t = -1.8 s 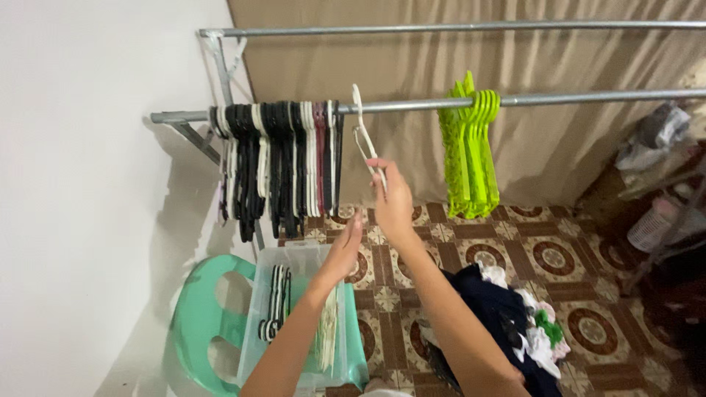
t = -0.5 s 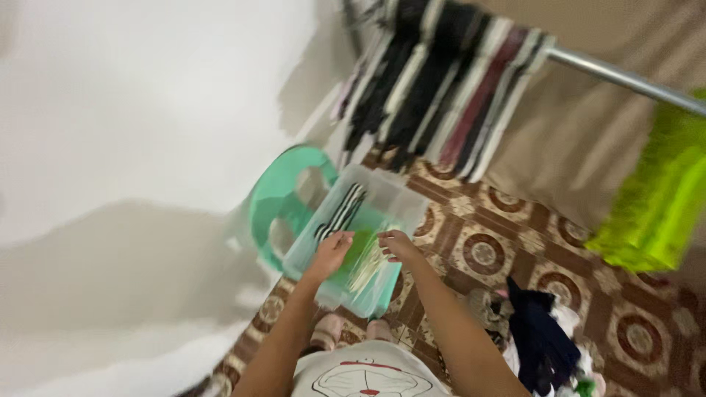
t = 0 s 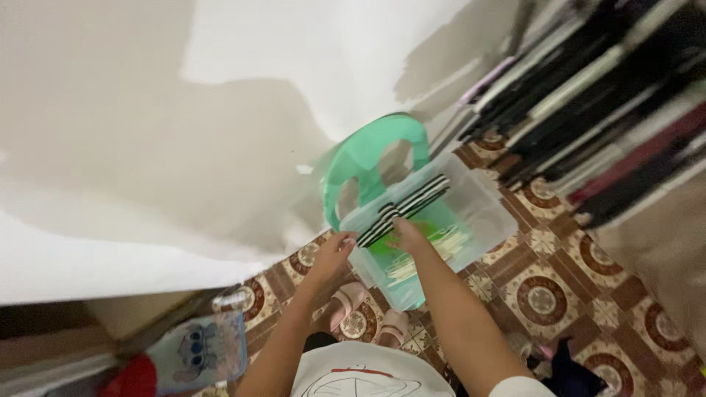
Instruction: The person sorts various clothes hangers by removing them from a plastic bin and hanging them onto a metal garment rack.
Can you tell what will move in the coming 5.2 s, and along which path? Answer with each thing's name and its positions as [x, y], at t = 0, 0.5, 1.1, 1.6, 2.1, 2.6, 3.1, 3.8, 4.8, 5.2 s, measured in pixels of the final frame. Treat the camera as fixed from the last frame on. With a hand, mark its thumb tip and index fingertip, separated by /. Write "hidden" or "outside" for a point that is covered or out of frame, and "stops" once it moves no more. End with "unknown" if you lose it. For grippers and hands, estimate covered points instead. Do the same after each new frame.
black plastic hanger: [406, 213] [410, 215] [414, 234] [491, 296] [646, 389] outside outside [703, 237] stops
white plastic hanger: hidden hidden hidden hidden [425, 263] [425, 263] [425, 263] hidden [412, 218] [418, 218]
left hand: [352, 244]/[354, 235] [352, 246]/[354, 239] [408, 232]/[416, 225] [475, 256]/[473, 257] [586, 327]/[604, 302] [569, 315]/[589, 296] [544, 282]/[555, 266] [424, 236]/[427, 221] [346, 256]/[345, 246] [382, 243]/[380, 222]
right hand: [391, 217]/[389, 216] [397, 208]/[395, 211] [468, 224]/[460, 222] [539, 360]/[559, 358] outside outside [666, 286]/[670, 293] [448, 224]/[448, 220] [394, 218]/[392, 218] [423, 215]/[412, 218]

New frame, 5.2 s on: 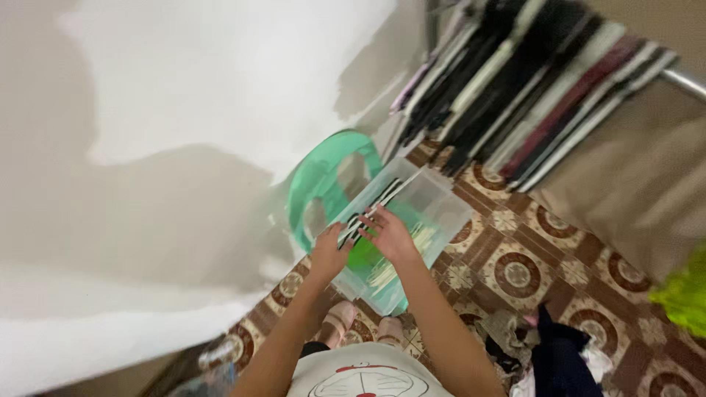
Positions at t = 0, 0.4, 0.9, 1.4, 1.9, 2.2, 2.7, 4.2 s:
white plastic hanger: [377, 210] [433, 240] [504, 276] [562, 308] [613, 277] [634, 197] [613, 159] [587, 161]
left hand: [352, 240]/[345, 223] [390, 247]/[391, 243] [456, 256]/[456, 262] [526, 263]/[528, 275] [555, 238]/[568, 203] [544, 239]/[561, 206] [508, 209]/[519, 186] [318, 271]/[321, 264]
right hand: [381, 206]/[373, 212] [432, 223]/[417, 222] [621, 310]/[675, 313] outside/[695, 396] [687, 347]/[690, 314] [672, 282]/[696, 244] [620, 226]/[649, 193] [358, 234]/[359, 232]

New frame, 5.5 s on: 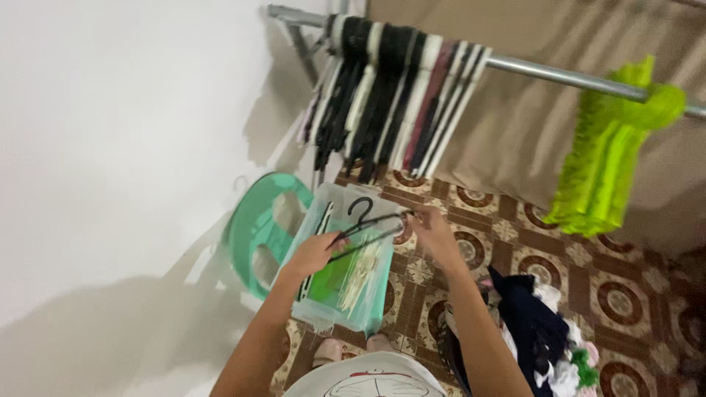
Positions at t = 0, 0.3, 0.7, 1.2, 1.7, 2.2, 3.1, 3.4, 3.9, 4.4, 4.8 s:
black plastic hanger: [362, 235] [418, 243] [506, 247] [567, 195] [524, 119] [491, 132] hidden hidden hidden [481, 129] [481, 129]
white plastic hanger: hidden [330, 238] [330, 238] [330, 238] [330, 238] [330, 238] [330, 238] [325, 243] [318, 246] [351, 223] [417, 250]
left hand: [344, 242]/[344, 241] [392, 239]/[401, 244] [456, 228]/[459, 235] [510, 213]/[490, 179] [459, 222]/[452, 194] [429, 210]/[423, 189] [304, 277]/[300, 268] [299, 300]/[294, 293] [304, 293]/[301, 285] [328, 251]/[326, 246] [378, 252]/[376, 259]
right hand: [411, 219]/[417, 213] [492, 237]/[502, 231] [612, 255]/[606, 252] [594, 202]/[583, 195] [522, 151]/[515, 146] [474, 170]/[474, 166] [322, 254]/[323, 252] [315, 258]/[316, 255] [320, 242]/[319, 245] [357, 213]/[350, 218] [475, 225]/[477, 216]

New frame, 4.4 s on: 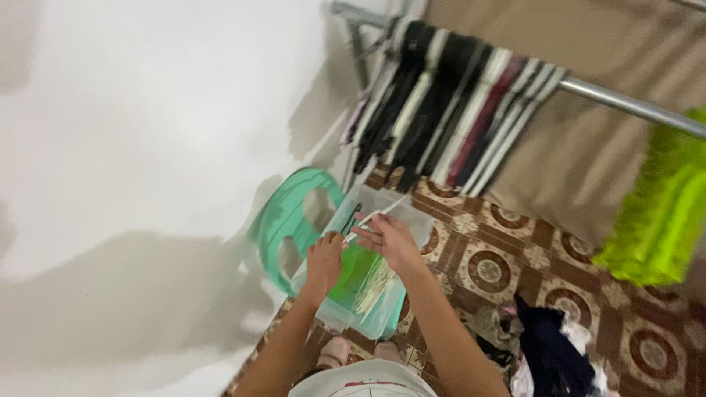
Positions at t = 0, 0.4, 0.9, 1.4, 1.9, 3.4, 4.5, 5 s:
white plastic hanger: [370, 223] [430, 258] [501, 283] [581, 260] [561, 145] [533, 147] stops
black plastic hanger: [351, 219] [351, 219] [351, 219] [351, 219] [351, 219] [345, 240] [338, 231] [359, 225]
left hand: [342, 247]/[341, 241] [392, 255]/[389, 263] [464, 260]/[461, 271] [533, 235]/[531, 195] [511, 233]/[501, 190] [314, 274]/[313, 266] [318, 287]/[307, 272] [339, 245]/[339, 249]
right hand: [377, 212]/[368, 217] [500, 243]/[503, 234] [634, 311]/[641, 302] [659, 313]/[652, 318] [579, 189]/[589, 191] [340, 238]/[345, 237] [333, 220]/[332, 229] [376, 205]/[368, 207]

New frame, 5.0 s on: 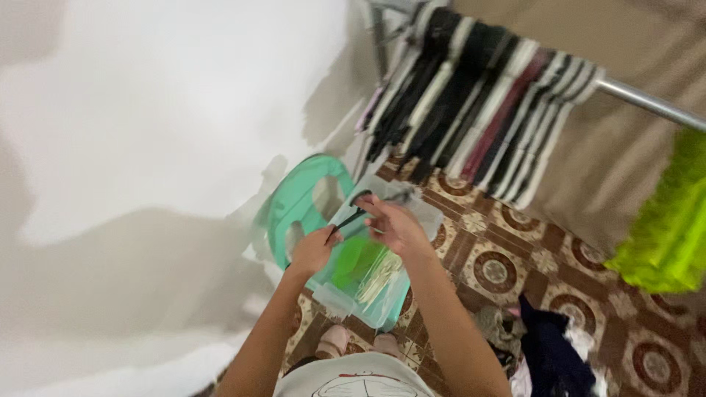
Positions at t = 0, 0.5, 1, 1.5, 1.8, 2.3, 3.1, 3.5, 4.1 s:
black plastic hanger: [359, 215] [427, 244] [541, 282] [646, 200] [598, 157] [577, 157] [559, 148] stops
bunch of small cream hangers: [379, 275] [379, 275] [379, 275] [379, 275] [379, 275] [379, 275] [379, 275] [379, 275] [390, 259]
left hand: [337, 233]/[337, 237] [392, 236]/[392, 246] [505, 251]/[507, 258] [507, 258]/[508, 238] [482, 247]/[481, 236] [415, 234]/[414, 230] [354, 271]/[353, 264] [346, 274]/[345, 269] [349, 276]/[348, 269]
right hand: [376, 195]/[368, 197] [510, 251]/[528, 246] [688, 340]/[655, 349] [687, 253]/[658, 254] [615, 196]/[601, 204] [535, 203]/[568, 193] [396, 258]/[394, 255] [397, 269]/[399, 254] [400, 281]/[402, 263]

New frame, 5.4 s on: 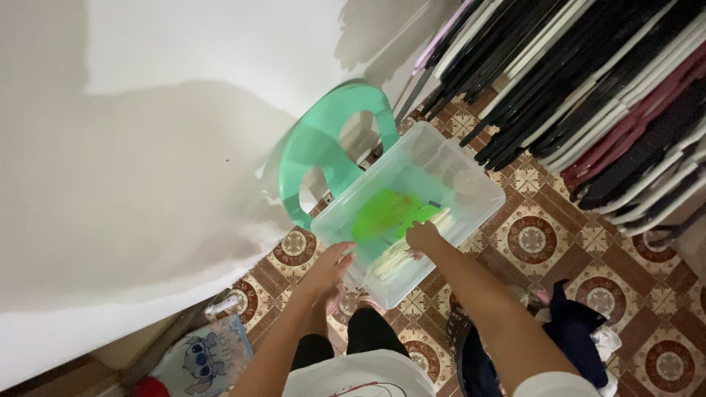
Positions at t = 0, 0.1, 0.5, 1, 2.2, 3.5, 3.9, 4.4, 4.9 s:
bunch of small cream hangers: [411, 245] [413, 243] [413, 241] [442, 260] outside [605, 350] [577, 326] [602, 361] outside
small cream hanger: hidden hidden hidden hidden hidden outside [681, 385] outside outside
left hand: [353, 255]/[354, 244] [351, 255]/[352, 244] [372, 268]/[377, 270] [458, 295]/[462, 257] [667, 374]/[680, 356] [606, 315]/[628, 258] [591, 304]/[597, 255] [647, 353]/[652, 302] outside
right hand: [418, 262]/[417, 241] [420, 260]/[419, 244] [423, 253]/[435, 241] [469, 249]/[481, 261] outside outside outside outside outside

